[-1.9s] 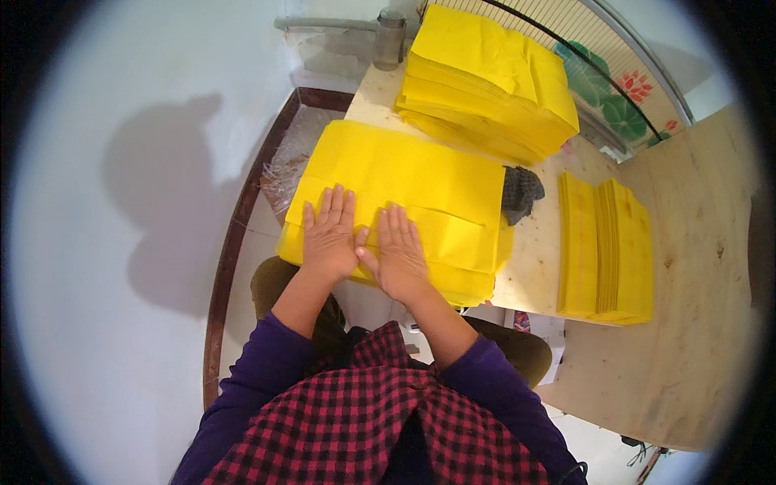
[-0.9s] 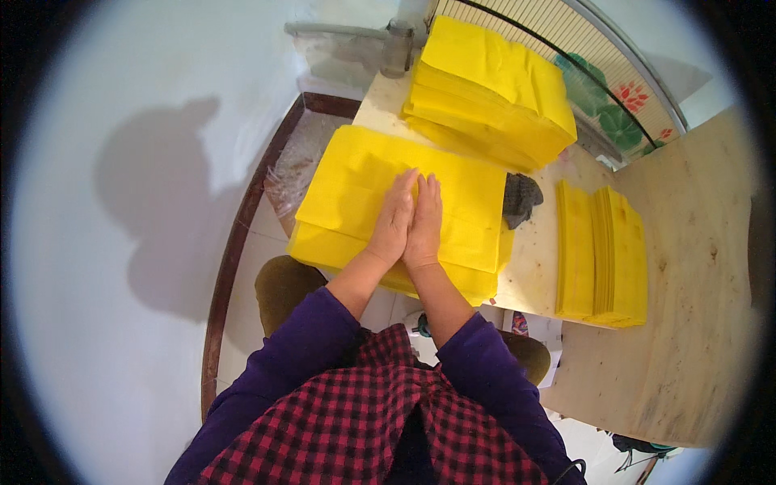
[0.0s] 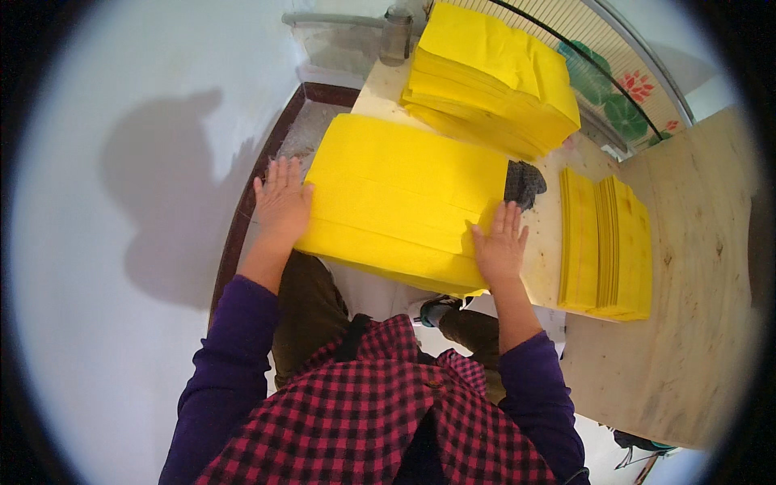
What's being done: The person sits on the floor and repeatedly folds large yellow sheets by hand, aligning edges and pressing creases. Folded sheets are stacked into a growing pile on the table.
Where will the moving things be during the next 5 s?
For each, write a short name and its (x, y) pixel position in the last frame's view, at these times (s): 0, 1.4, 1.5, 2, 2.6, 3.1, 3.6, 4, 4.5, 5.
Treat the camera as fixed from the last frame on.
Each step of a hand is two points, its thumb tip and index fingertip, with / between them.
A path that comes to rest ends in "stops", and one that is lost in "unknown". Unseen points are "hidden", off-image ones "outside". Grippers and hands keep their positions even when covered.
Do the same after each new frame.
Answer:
left hand: (310, 186)/(295, 158) (296, 199)/(306, 196) (295, 195)/(305, 193) (313, 165)/(323, 170) (336, 139)/(338, 137) (319, 162)/(323, 157) (304, 167)/(313, 160) (360, 162)/(367, 144) (400, 199)/(400, 172) (396, 204)/(397, 180)
right hand: (475, 226)/(503, 201) (498, 246)/(487, 252) (497, 245)/(488, 252) (506, 217)/(493, 220) (502, 182)/(503, 184) (499, 205)/(500, 199) (493, 218)/(494, 216) (493, 218)/(493, 216) (488, 223)/(488, 219) (532, 210)/(519, 195)

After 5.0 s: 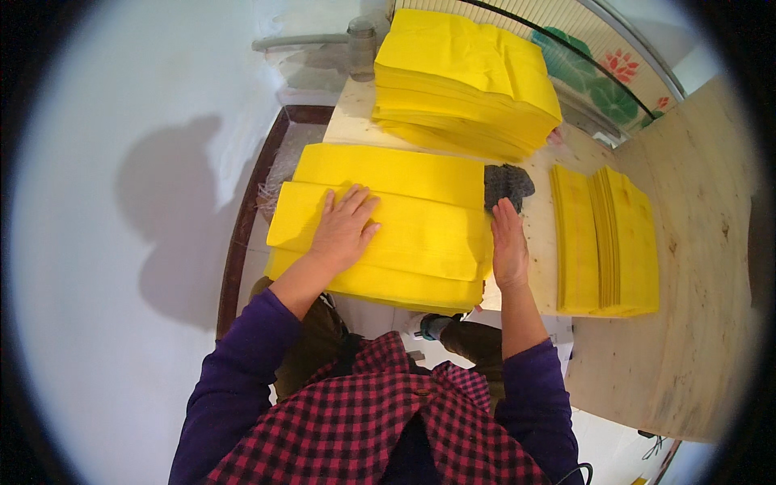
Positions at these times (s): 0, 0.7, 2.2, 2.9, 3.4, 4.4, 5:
bundle of yellow sheets: (378, 232) (380, 229) (362, 229) (359, 227) (363, 226) stops
left hand: (375, 226)/(374, 200) (375, 217)/(373, 192) (270, 233)/(273, 225) (276, 234)/(280, 240) (284, 229)/(284, 232) (281, 227)/(282, 230) (337, 200)/(327, 171)
right hand: (518, 216)/(505, 200) (523, 202)/(490, 194) (447, 231)/(449, 200) (449, 231)/(451, 202) (449, 232)/(451, 203) (444, 236)/(445, 209) (440, 239)/(443, 212)

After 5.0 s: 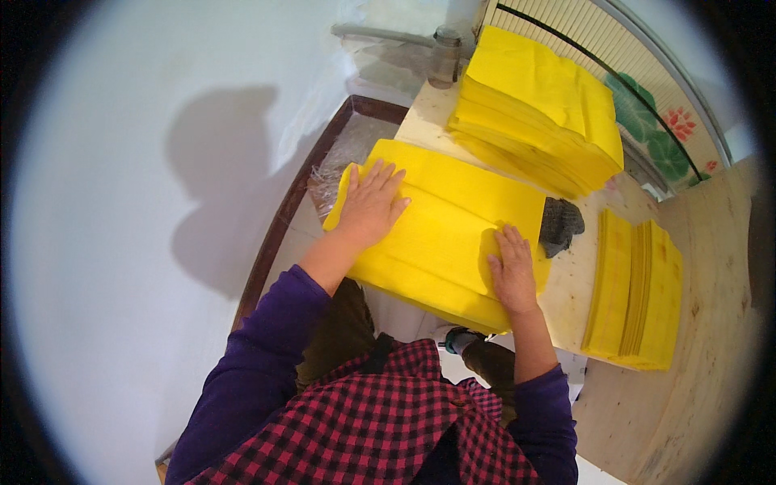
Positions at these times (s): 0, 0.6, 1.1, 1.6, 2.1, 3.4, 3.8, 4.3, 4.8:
bundle of yellow sheets: (427, 232) (427, 233) (434, 239) (434, 238) (424, 231) (433, 236) (416, 232) (456, 153) (565, 194)
left hand: (402, 200)/(397, 170) (397, 215)/(392, 186) (392, 215)/(389, 185) (394, 215)/(387, 185) (461, 232)/(447, 194) unknown
right hand: (491, 259)/(499, 233) (491, 254)/(502, 227) (395, 229)/(425, 198) unknown

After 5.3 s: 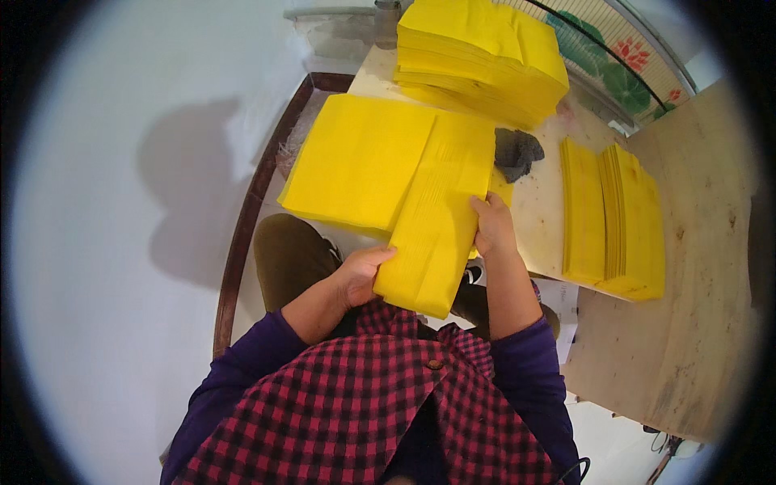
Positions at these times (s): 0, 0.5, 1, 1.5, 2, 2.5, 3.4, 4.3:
left hand: (395, 244)/(411, 248) (390, 257)/(410, 259) (387, 261)/(403, 265) (385, 267)/(400, 269) (383, 268)/(399, 270) (383, 268)/(399, 270) (384, 266)/(402, 269) (397, 285)/(406, 277)
right hand: (471, 195)/(469, 190) (478, 197)/(482, 188) (487, 149)/(486, 134) (460, 139)/(446, 133) (459, 138)/(444, 132) (461, 142)/(448, 135) (470, 135)/(465, 128) (473, 120)/(477, 103)

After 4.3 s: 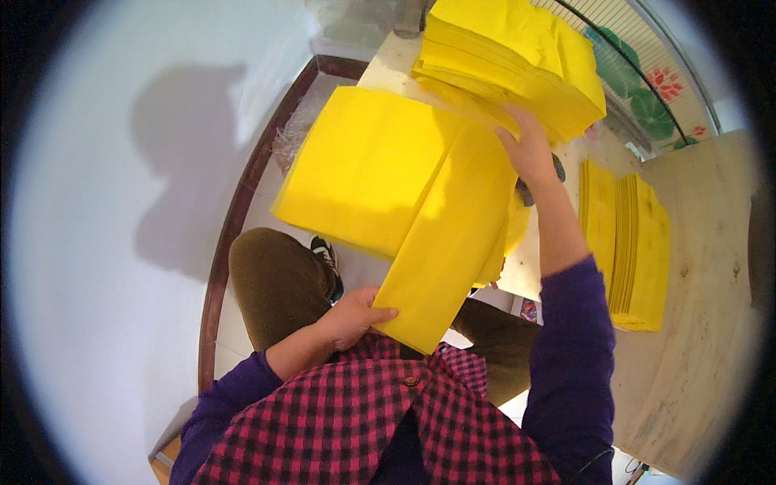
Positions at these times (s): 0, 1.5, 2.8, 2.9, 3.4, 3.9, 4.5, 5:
bundle of yellow sheets: (453, 239) (446, 234) (460, 252) (465, 255) (521, 291) (588, 258) (593, 244) (599, 243)
left hand: (398, 311)/(407, 300) (389, 307)/(399, 299) (413, 303)/(426, 298) (422, 293)/(434, 291) (491, 229)/(506, 232) (583, 201)/(584, 193) (585, 195)/(584, 188) (595, 263)/(606, 250)
right hand: (498, 134)/(504, 114) (470, 188)/(502, 162) (458, 316)/(445, 309) (463, 320)/(450, 312) (521, 347)/(506, 334) (583, 320)/(580, 309) (593, 299)/(595, 295) (594, 298)/(595, 292)

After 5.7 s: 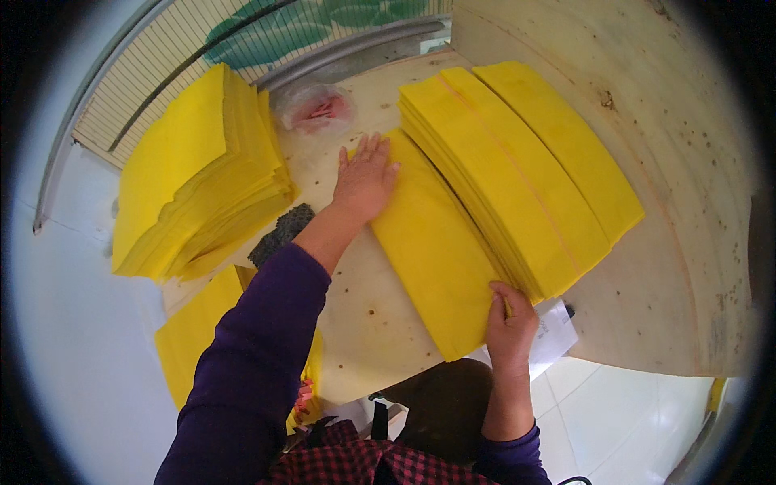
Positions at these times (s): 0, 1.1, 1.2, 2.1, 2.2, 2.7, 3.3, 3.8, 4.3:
left hand: (394, 168)/(383, 141) (390, 243)/(388, 220) (391, 240)/(382, 220) (401, 252)/(374, 227) (397, 260)/(369, 235) (308, 350)/(293, 315) (276, 410)/(271, 376) (285, 419)/(282, 384) (290, 423)/(289, 390)
right hand: (499, 296)/(497, 286) (464, 365)/(504, 328) (466, 361)/(505, 325) (470, 351)/(509, 316) (472, 351)/(510, 317) (462, 348)/(488, 317) (482, 316)/(517, 286) (481, 321)/(514, 291) (448, 284)/(472, 240)

